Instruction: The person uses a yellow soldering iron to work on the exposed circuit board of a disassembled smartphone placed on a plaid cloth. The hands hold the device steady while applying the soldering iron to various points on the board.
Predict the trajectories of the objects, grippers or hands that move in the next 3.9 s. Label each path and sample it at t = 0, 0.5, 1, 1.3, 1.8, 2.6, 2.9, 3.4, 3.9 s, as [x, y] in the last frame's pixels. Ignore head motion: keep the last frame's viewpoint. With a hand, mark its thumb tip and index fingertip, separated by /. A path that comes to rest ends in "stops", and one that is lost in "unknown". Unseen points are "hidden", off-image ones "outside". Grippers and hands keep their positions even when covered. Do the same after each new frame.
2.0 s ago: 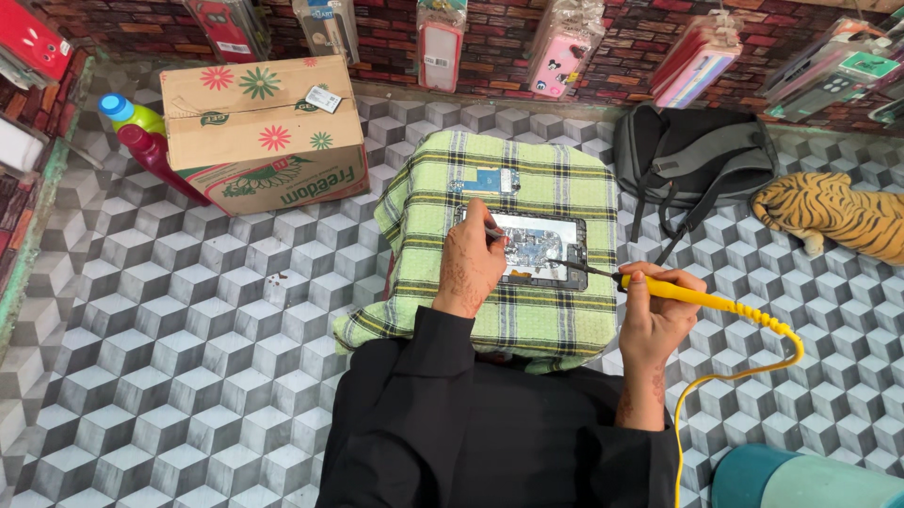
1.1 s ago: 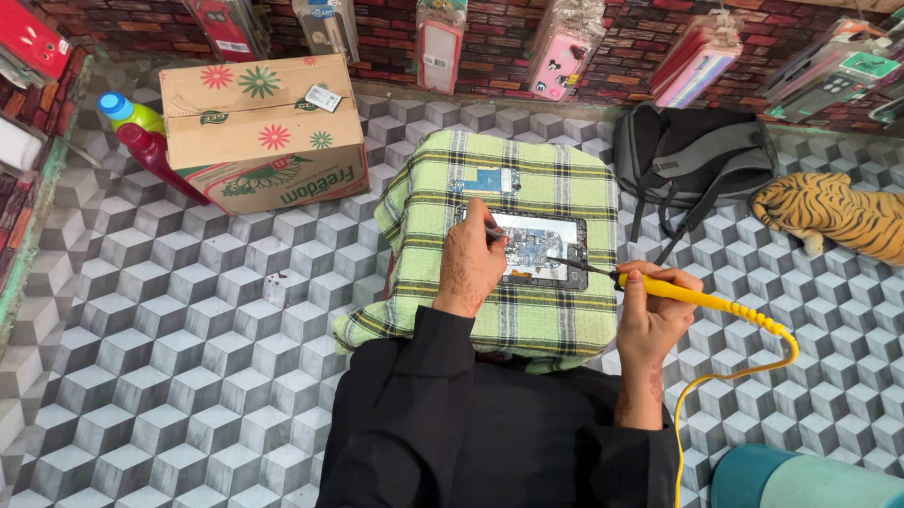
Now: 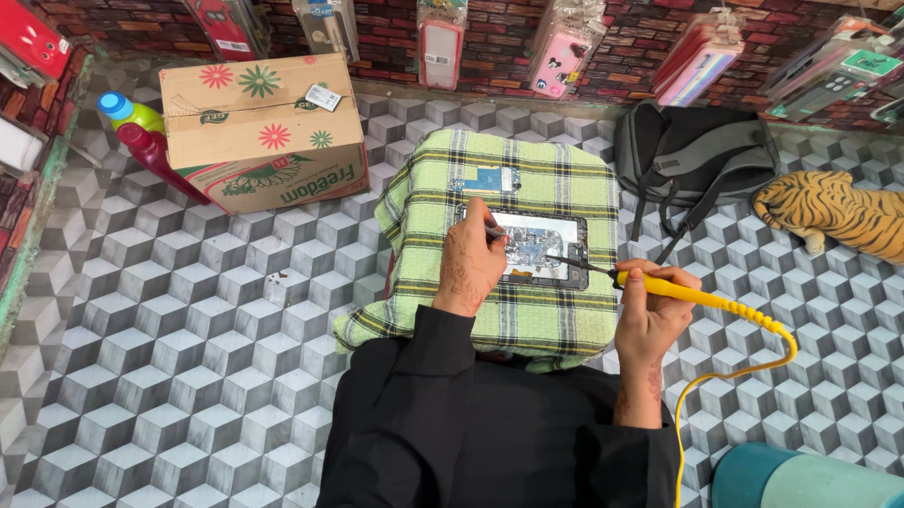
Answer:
yellow soldering iron: [661, 288] [662, 288] [659, 286] [655, 270] [653, 257] [664, 258] [663, 267] stops
right hand: [634, 270]/[657, 275] [635, 272]/[657, 276] [631, 265]/[653, 271] [624, 252]/[643, 256] [623, 242]/[642, 246] [634, 242]/[653, 246] [633, 250]/[655, 255] stops

